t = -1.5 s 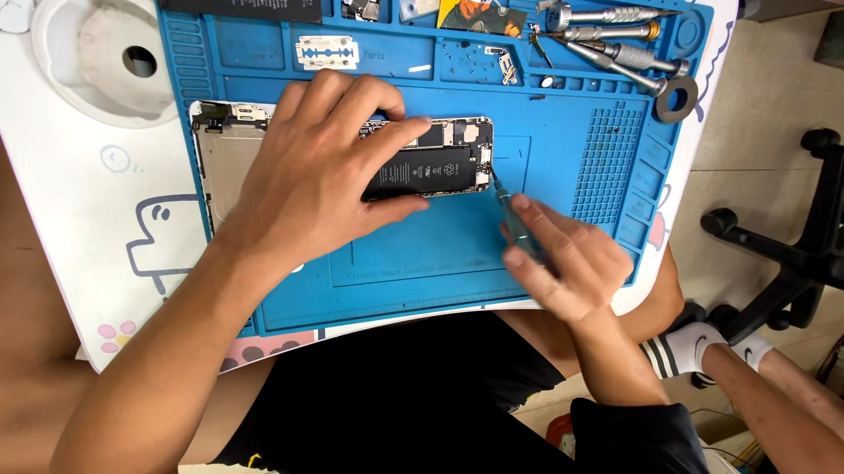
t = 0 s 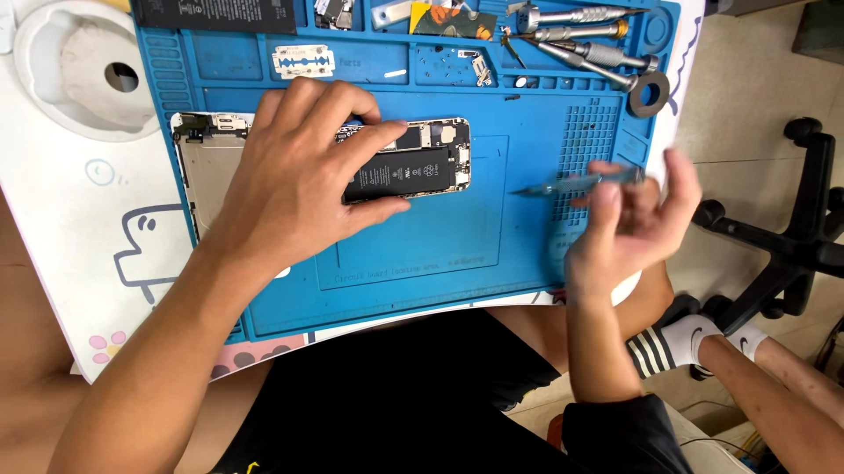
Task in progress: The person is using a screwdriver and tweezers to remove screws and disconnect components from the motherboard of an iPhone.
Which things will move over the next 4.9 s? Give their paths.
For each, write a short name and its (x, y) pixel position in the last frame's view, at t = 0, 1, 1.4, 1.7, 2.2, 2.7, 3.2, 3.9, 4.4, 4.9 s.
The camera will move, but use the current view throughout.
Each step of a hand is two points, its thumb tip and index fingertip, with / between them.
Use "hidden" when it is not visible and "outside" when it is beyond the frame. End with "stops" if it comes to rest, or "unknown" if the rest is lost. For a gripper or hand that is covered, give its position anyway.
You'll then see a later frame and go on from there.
teal precision screwdriver: (580, 183) (482, 146) (502, 73) (485, 61) (648, 120) (597, 125) (567, 127) (609, 130) (599, 129) (577, 152)
left hand: (404, 212)/(399, 127) (400, 207)/(397, 131) (402, 207)/(400, 128) (399, 208)/(394, 132) (399, 216)/(399, 125) (397, 205)/(401, 122) (391, 204)/(409, 136) (387, 198)/(400, 166) (380, 197)/(403, 169) (387, 196)/(401, 156)
right hand: (604, 183)/(654, 159) (482, 150)/(487, 133) (493, 83)/(494, 81) (481, 72)/(468, 58) (654, 112)/(639, 77) (559, 125)/(653, 78) (554, 136)/(609, 103) (600, 137)/(611, 116) (591, 135)/(622, 116) (584, 157)/(637, 136)

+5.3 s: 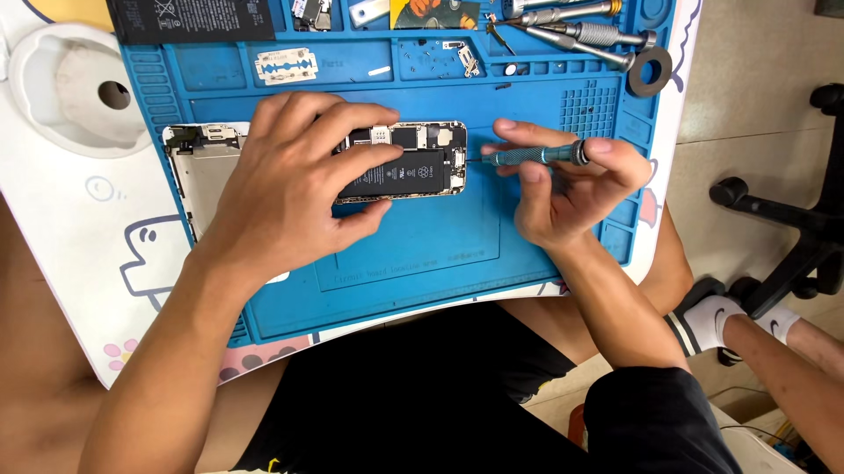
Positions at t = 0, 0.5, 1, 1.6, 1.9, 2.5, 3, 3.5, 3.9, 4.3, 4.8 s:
teal precision screwdriver: (530, 155) (508, 171) (499, 163) (489, 156) (480, 157) (482, 161) (487, 157) (477, 164) (482, 158) (482, 154) (475, 165)
right hand: (538, 171)/(584, 153) (506, 182)/(552, 177) (504, 173)/(547, 159) (461, 162)/(519, 145) (466, 165)/(498, 153) (484, 165)/(520, 143) (486, 165)/(530, 141) (477, 171)/(506, 154) (477, 163)/(513, 148) (481, 159)/(511, 139) (484, 173)/(503, 153)

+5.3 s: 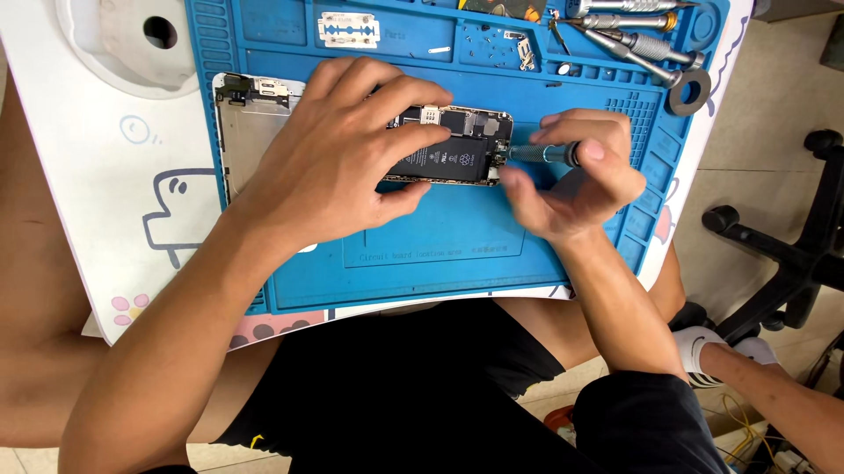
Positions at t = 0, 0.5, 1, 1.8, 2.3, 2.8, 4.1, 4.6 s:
opened iPhone body with black battery: (435, 145) (435, 145) (435, 144) (436, 146) (435, 146) (435, 146) (447, 130) (446, 136)
teal precision screwdriver: (542, 154) (549, 147) (550, 152) (546, 151) (550, 138) (597, 125) (588, 135) (588, 135)
right hand: (517, 187)/(584, 155) (521, 150)/(595, 144) (515, 159)/(588, 158) (525, 165)/(591, 141) (524, 154)/(597, 121) (584, 147)/(660, 95) outside outside

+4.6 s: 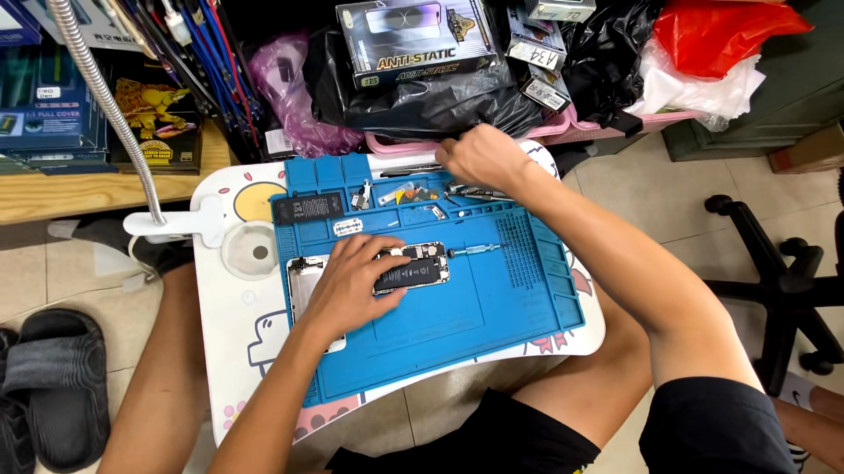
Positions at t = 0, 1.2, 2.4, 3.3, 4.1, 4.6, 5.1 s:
curved metal tweezers: (415, 170) (537, 311) (493, 262) (493, 272) (491, 293) stops
left hand: (400, 291)/(406, 265) (411, 303)/(417, 280) (415, 298)/(417, 274) stops
right hand: (459, 157)/(460, 161) (549, 313)/(548, 314) (466, 267)/(467, 267) (465, 275)/(465, 273) (462, 287)/(466, 280) stops

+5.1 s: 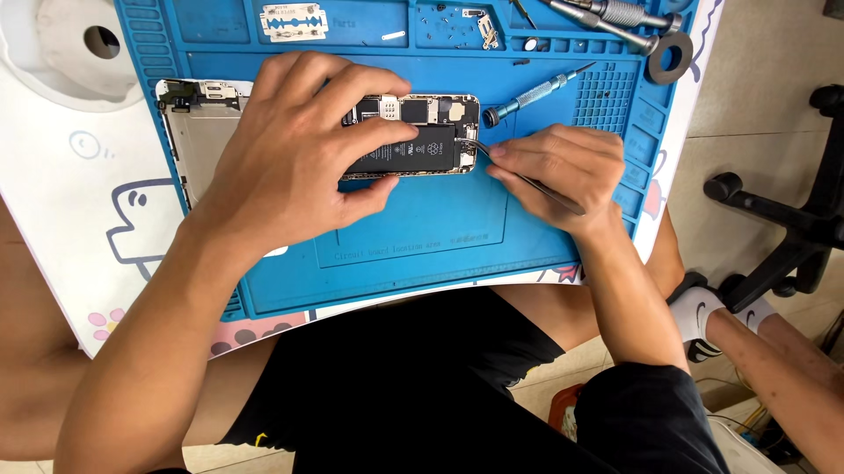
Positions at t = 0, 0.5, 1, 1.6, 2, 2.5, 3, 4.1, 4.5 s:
curved metal tweezers: (530, 180) (524, 194) (567, 81) (513, 68) (549, 69) (622, 170) (688, 173) (656, 195) (613, 198)
left hand: (397, 171)/(405, 130) (397, 174)/(405, 133) (393, 175)/(407, 132) (394, 176)/(404, 135) (396, 180)/(403, 133) (399, 174)/(412, 137) (401, 169)/(413, 125) (428, 181)/(436, 86) (425, 192)/(415, 87)
right hand: (487, 167)/(493, 158) (485, 171)/(496, 166) (531, 52)/(531, 54) (500, 47)/(496, 47) (518, 41)/(511, 42) (576, 150)/(581, 141) (615, 148)/(628, 148) (573, 187)/(606, 154) (566, 212)/(585, 166)

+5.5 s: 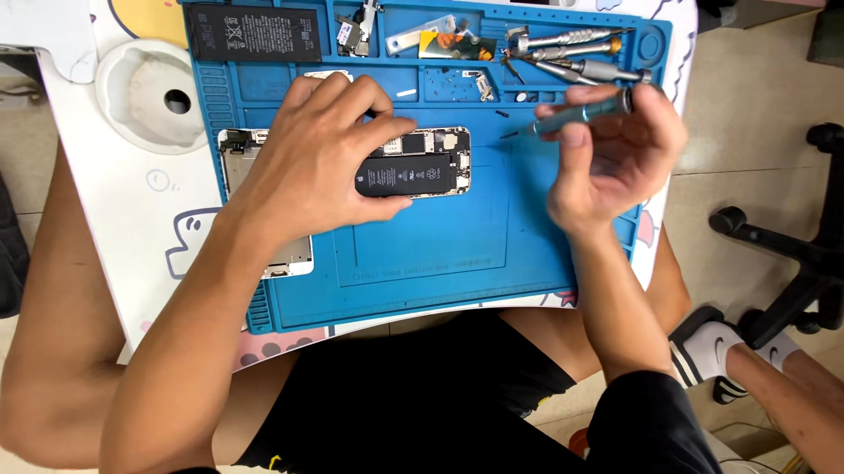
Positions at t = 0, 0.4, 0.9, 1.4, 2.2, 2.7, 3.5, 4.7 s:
teal precision screwdriver: (574, 116) (514, 159) (510, 172) (502, 165) (492, 162) (496, 173) (494, 168) (487, 175)
right hand: (572, 122)/(628, 89) (521, 166)/(555, 142) (515, 182)/(552, 163) (506, 177)/(542, 162) (466, 180)/(511, 163) (459, 205)/(521, 186) (457, 193)/(518, 178) (455, 185)/(503, 184)

